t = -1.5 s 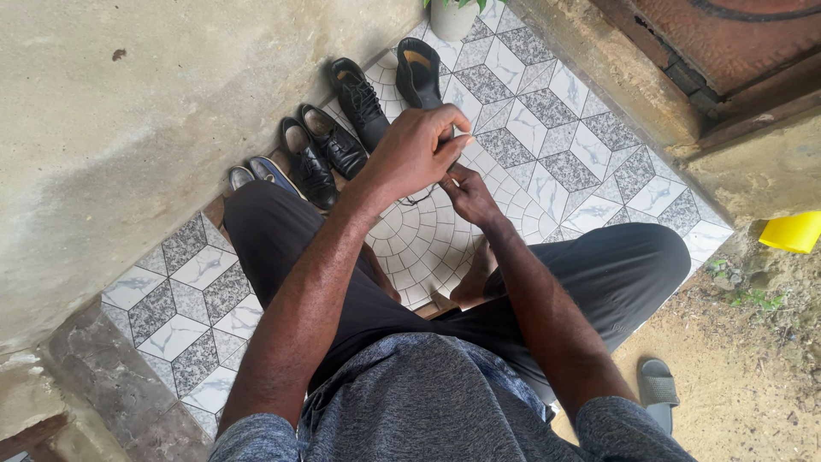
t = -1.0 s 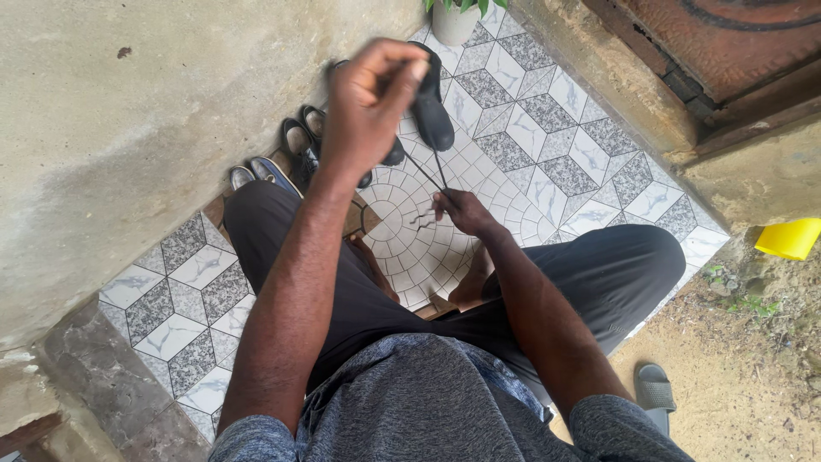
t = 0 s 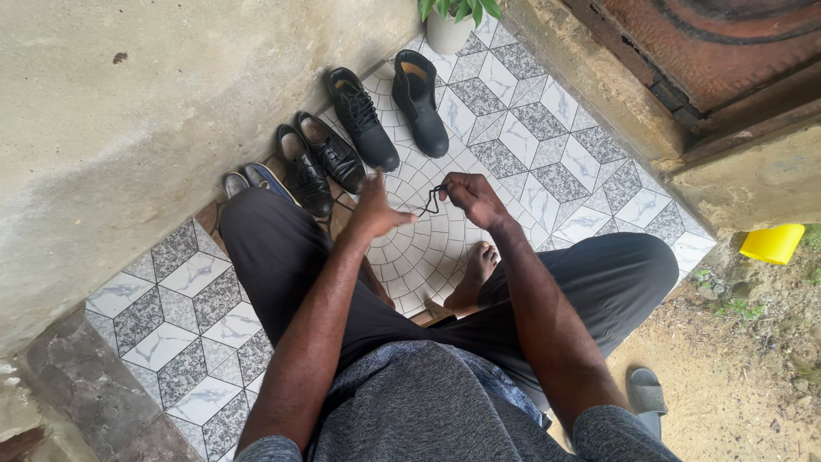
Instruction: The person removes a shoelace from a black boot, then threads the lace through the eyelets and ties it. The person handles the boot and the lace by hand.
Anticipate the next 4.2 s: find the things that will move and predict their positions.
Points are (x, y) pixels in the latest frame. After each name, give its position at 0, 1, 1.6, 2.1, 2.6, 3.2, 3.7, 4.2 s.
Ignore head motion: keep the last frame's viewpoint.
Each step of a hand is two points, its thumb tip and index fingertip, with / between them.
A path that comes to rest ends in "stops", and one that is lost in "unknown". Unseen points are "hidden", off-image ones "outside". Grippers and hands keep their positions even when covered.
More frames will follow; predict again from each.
black shoelace: (432, 200) (448, 174) (456, 185) (463, 164) (466, 96) (443, 98) stops
left hand: (415, 212)/(382, 163) (464, 168)/(464, 156) (465, 172)/(465, 161) (454, 189)/(450, 170) (453, 261)/(438, 235) (446, 274)/(433, 243) (438, 255)/(426, 230) (411, 200)/(392, 180)
right hand: (452, 190)/(443, 201) (468, 181)/(461, 156) (452, 179)/(449, 177) (467, 162)/(467, 162) (471, 97)/(474, 92) (439, 178)/(436, 160) (421, 194)/(417, 187) (395, 165)/(393, 161)

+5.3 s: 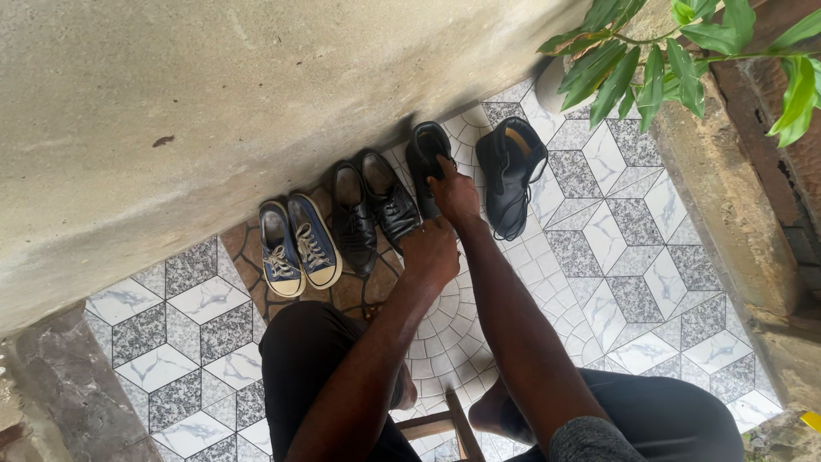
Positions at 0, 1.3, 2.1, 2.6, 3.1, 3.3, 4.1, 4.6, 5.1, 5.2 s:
black ankle boot: (430, 164) (493, 296) (488, 324) (485, 300) (488, 305) (488, 306) (481, 295) stops
black shoelace: hidden (501, 299) (509, 363) (517, 350) (514, 335) (517, 331) (512, 321) (515, 327) (519, 333) (513, 330)
left hand: (448, 250)/(436, 221) (475, 290)/(431, 229) (493, 326)/(491, 303) (491, 321)/(479, 301) (491, 328)/(484, 310) (492, 329)/(483, 310) (489, 321)/(468, 296) (486, 317)/(469, 296) (484, 316)/(472, 296) (480, 311)/(471, 293)
right hand: (432, 180)/(440, 161) (514, 264)/(518, 255) (523, 322)/(534, 306) (536, 334)/(552, 300) (524, 310)/(530, 301) (524, 304)/(538, 290) (534, 295)/(531, 286) (544, 307)/(532, 308) (578, 319)/(566, 321) (600, 320)/(586, 324)

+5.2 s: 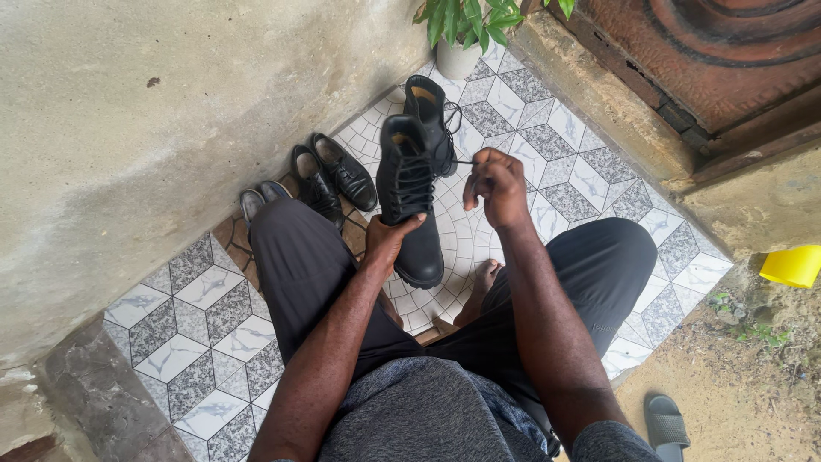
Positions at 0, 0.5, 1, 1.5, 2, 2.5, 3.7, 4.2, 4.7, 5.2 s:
left hand: (420, 220)/(415, 217) (416, 215)/(411, 210) (421, 219)/(411, 215) (412, 223)/(389, 214) (421, 220)/(415, 216) (426, 225)/(420, 221) (425, 229)/(411, 225) stops
right hand: (486, 166)/(479, 173) (475, 158)/(479, 157) (427, 170)/(431, 155) (375, 220)/(384, 209) (438, 175)/(446, 165) (477, 155)/(483, 145) (417, 184)/(422, 179) (428, 188)/(437, 178) (410, 186)/(416, 178) (423, 189)/(430, 185)

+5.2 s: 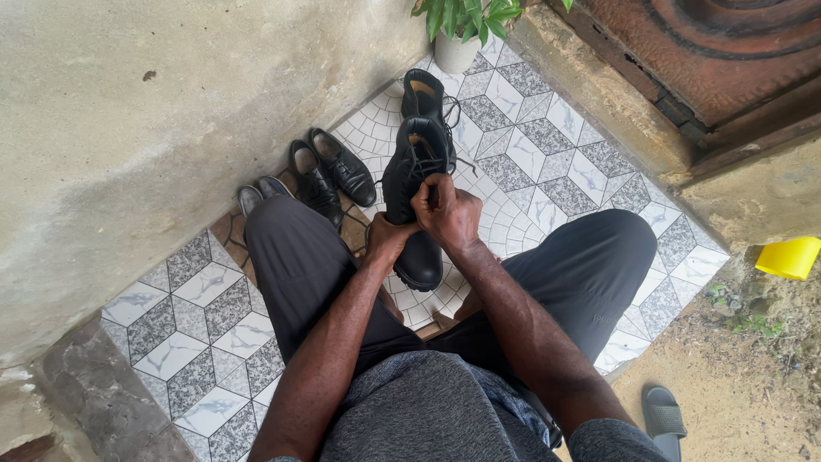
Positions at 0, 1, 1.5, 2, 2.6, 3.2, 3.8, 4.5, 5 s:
left hand: (424, 227)/(413, 224) (423, 225)/(414, 223) (422, 224)/(414, 223) (423, 228)/(414, 226) (421, 222)/(415, 218) (420, 221)/(411, 220) (424, 222)/(416, 220) (421, 224)/(396, 221) (423, 225)/(396, 220)
right hand: (422, 185)/(430, 181) (422, 184)/(429, 183) (402, 187)/(409, 172) (411, 183)/(421, 179) (429, 192)/(439, 192) (404, 185)/(415, 179) (437, 190)/(445, 189) (396, 184)/(411, 181) (412, 191)/(421, 194)

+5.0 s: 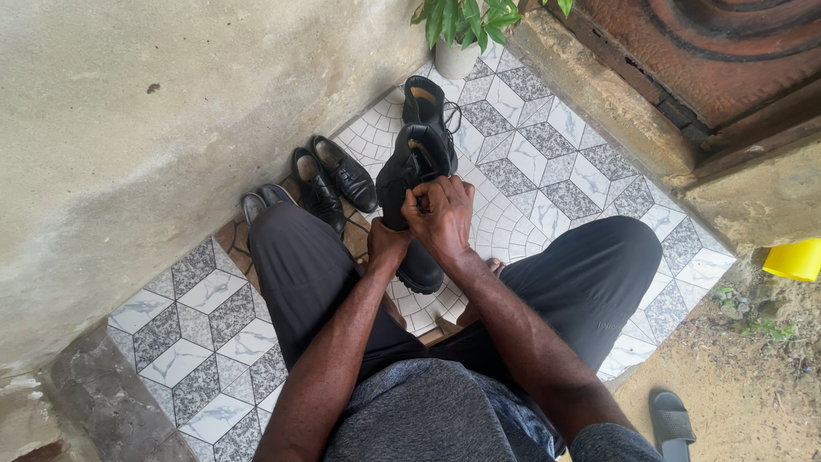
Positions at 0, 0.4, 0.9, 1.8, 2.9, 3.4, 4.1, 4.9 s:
left hand: (420, 228)/(394, 223) (409, 225)/(392, 222) (415, 218)/(410, 216) (408, 221)/(398, 221) (415, 226)/(397, 223) (416, 226)/(396, 223) (427, 226)/(411, 223) (424, 224)/(415, 221)
right hand: (408, 194)/(417, 196) (400, 211)/(408, 214) (511, 153)/(521, 152) (398, 214)/(403, 206) (402, 189)/(407, 183) (406, 189)/(414, 185) (433, 176)/(436, 168) (435, 176)/(434, 156)

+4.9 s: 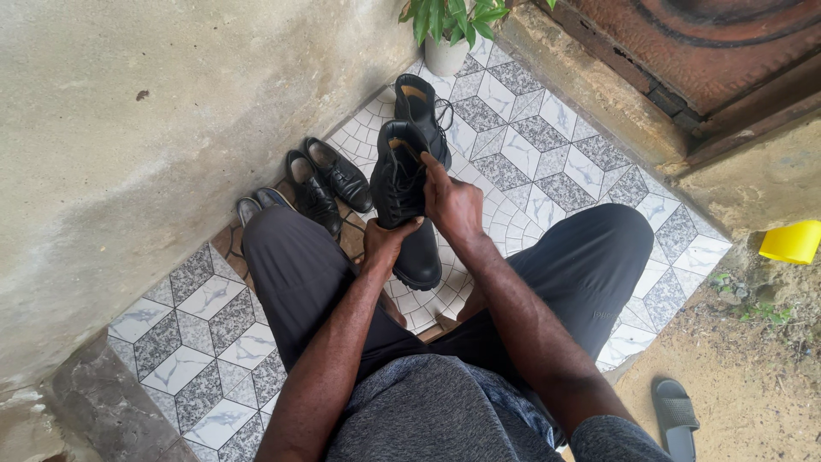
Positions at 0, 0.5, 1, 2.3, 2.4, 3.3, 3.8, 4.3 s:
right hand: (428, 175)/(426, 155) (413, 187)/(410, 174) (427, 179)/(424, 156) (430, 181)/(427, 156) (431, 181)/(428, 161) (432, 180)/(428, 160) (411, 201)/(406, 182) (432, 178)/(430, 164)

